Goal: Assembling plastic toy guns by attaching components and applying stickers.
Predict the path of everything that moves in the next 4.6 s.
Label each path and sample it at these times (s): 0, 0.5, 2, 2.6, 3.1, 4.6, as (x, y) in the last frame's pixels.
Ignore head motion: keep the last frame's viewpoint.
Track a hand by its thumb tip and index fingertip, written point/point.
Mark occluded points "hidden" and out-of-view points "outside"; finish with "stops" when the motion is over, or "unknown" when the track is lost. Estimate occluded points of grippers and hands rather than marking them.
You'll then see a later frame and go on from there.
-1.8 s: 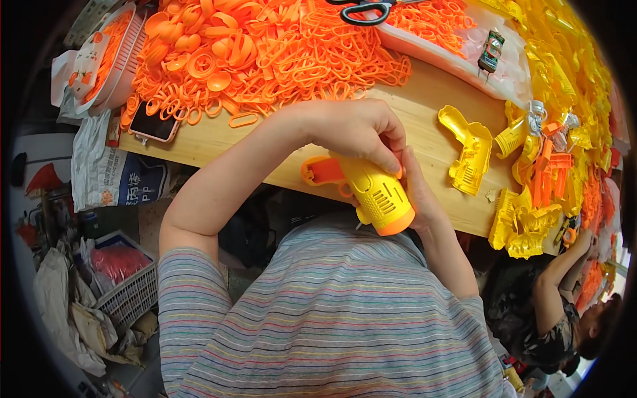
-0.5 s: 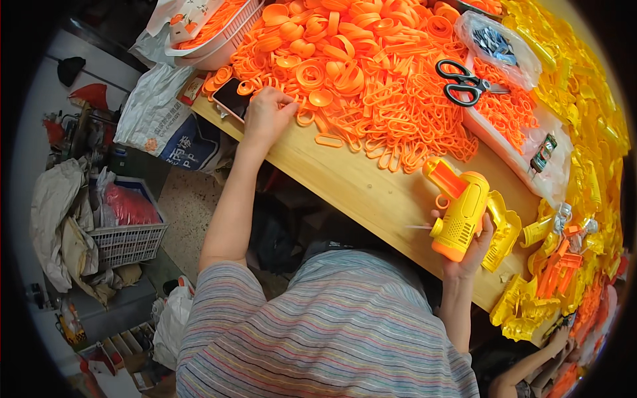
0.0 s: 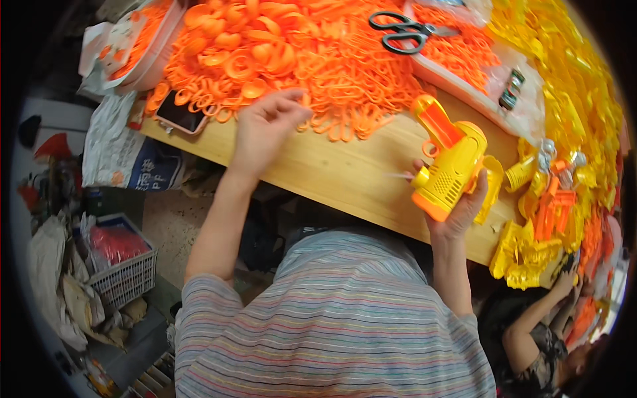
yellow and orange toy gun: (452, 169) (453, 177) (461, 177) (476, 183) (466, 181) (446, 178)
small orange round ring: (304, 103) (393, 162) (369, 139) (378, 143) (391, 139) (414, 192)
left hand: (303, 110)/(304, 107) (386, 152)/(392, 141) (370, 138)/(377, 119) (364, 157)/(371, 144) (384, 143)/(387, 144) (413, 226)/(410, 178)
right hand: (487, 171)/(453, 142) (477, 175)/(454, 148) (490, 176)/(463, 145) (502, 185)/(481, 153) (490, 180)/(466, 152) (457, 174)/(441, 150)

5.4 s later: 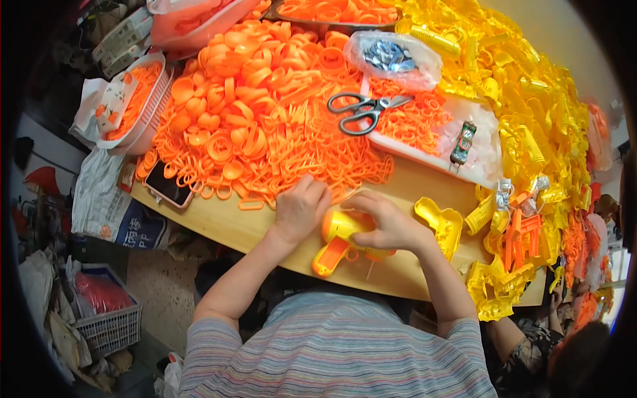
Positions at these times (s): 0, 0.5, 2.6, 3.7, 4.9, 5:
orange oval label frame: (323, 191) (312, 176) (294, 126) (364, 205) (371, 216) (371, 218)
blue logo label: hidden (405, 60) (399, 80) (365, 205) (371, 216) (372, 218)
left hand: (328, 194)/(323, 189) (311, 175)/(309, 169) (291, 131)/(291, 124) (346, 199)/(355, 188) (356, 216)/(363, 201) (357, 217)/(364, 200)
right hand: (355, 231)/(348, 205) (404, 61)/(411, 52) (411, 84)/(409, 83) (382, 212)/(377, 197) (390, 218)/(391, 204) (390, 219)/(390, 205)

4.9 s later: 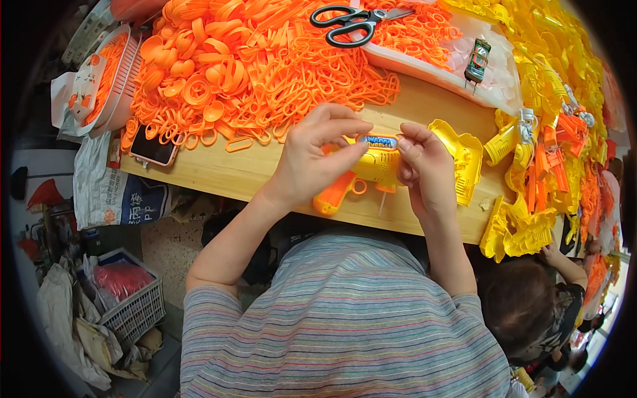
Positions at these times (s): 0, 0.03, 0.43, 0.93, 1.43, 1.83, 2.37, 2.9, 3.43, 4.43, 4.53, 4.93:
orange oval label frame: (378, 142) (379, 144) (369, 162) (367, 160) (367, 161) (361, 161) stops
blue logo label: (379, 142) (380, 144) (368, 163) (367, 160) (367, 161) (361, 161) stops
left hand: (360, 142)/(367, 124) (361, 144)/(368, 123) (356, 170)/(370, 151) (356, 163)/(361, 154) (358, 167)/(370, 148) (346, 160)/(357, 148) (347, 157)/(356, 142) (348, 157)/(359, 144) (351, 161)/(362, 145) (347, 174)/(353, 146) (349, 174)/(353, 147) (349, 171)/(351, 141)
right hand: (402, 144)/(401, 128) (402, 145)/(401, 129) (376, 169)/(385, 146) (396, 157)/(400, 141) (374, 162)/(385, 153) (376, 162)/(384, 153) (377, 163)/(385, 154) (375, 161)/(386, 156) (376, 162)/(387, 155) (376, 166)/(385, 156) (375, 165)/(384, 156) (389, 167)/(414, 140)

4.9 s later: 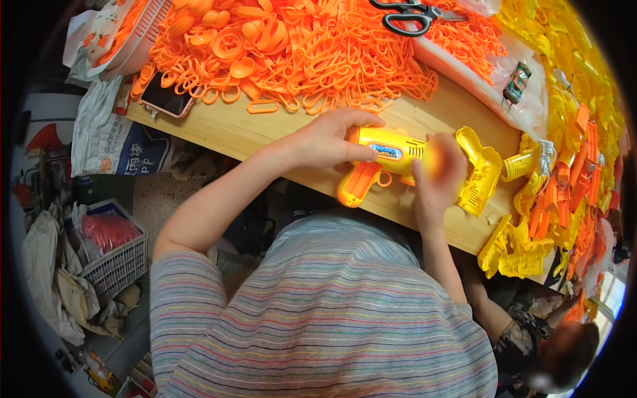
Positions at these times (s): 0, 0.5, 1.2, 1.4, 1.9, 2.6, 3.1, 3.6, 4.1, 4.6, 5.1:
yellow and orange toy gun: (388, 151) (435, 175) (399, 150) (399, 150) (399, 150) (399, 150) (399, 150) (399, 150) (399, 150) (412, 154) (403, 148)
small orange round ring: (408, 181) (394, 177) (372, 172) (372, 172) (372, 172) (372, 172) (372, 172) (372, 172) (370, 171) stops
orange oval label frame: hidden (363, 115) (342, 97) (350, 95) (340, 80) (414, 115) (413, 125) (416, 125) (424, 142) (417, 143) (407, 142)
blue logo label: hidden hidden hidden outside outside (424, 117) (412, 124) (415, 124) (424, 142) (417, 143) (407, 142)
left hand: (372, 157)/(378, 128) (355, 124)/(357, 108) (341, 101)/(337, 101) (340, 98)/(349, 90) (342, 87)/(346, 72) (391, 104)/(398, 94) (392, 112)/(401, 102) (395, 117)/(403, 107) (406, 151)/(420, 134) (407, 152)/(416, 140) (389, 142)/(399, 131)
right hand: (413, 161)/(443, 141) (398, 200)/(455, 135) (437, 58)/(451, 44) outside outside (438, 124)/(428, 118) (436, 134)/(420, 125) (445, 132)/(440, 117) (438, 142)/(441, 128) (429, 145)/(427, 126) (421, 142)/(425, 128)

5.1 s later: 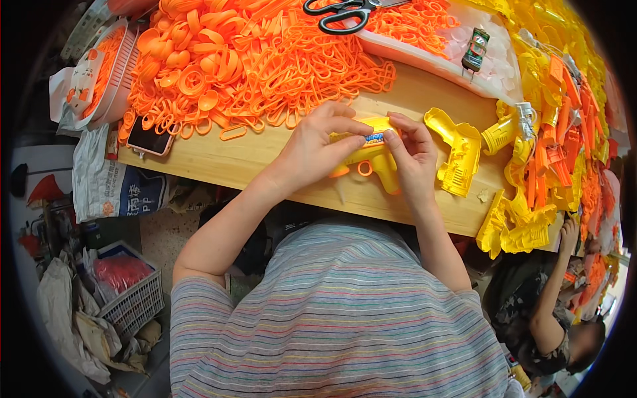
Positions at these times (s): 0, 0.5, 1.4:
yellow and orange toy gun: (370, 144) (365, 144) (343, 159)
orange oval label frame: (374, 138) (375, 141) (351, 158)
blue logo label: (374, 138) (375, 141) (351, 158)
left hand: (355, 142)/(363, 129) (359, 148)/(367, 138) (337, 176)/(342, 128)
right hand: (388, 135)/(391, 121) (388, 137)/(393, 123) (415, 132)/(408, 120)

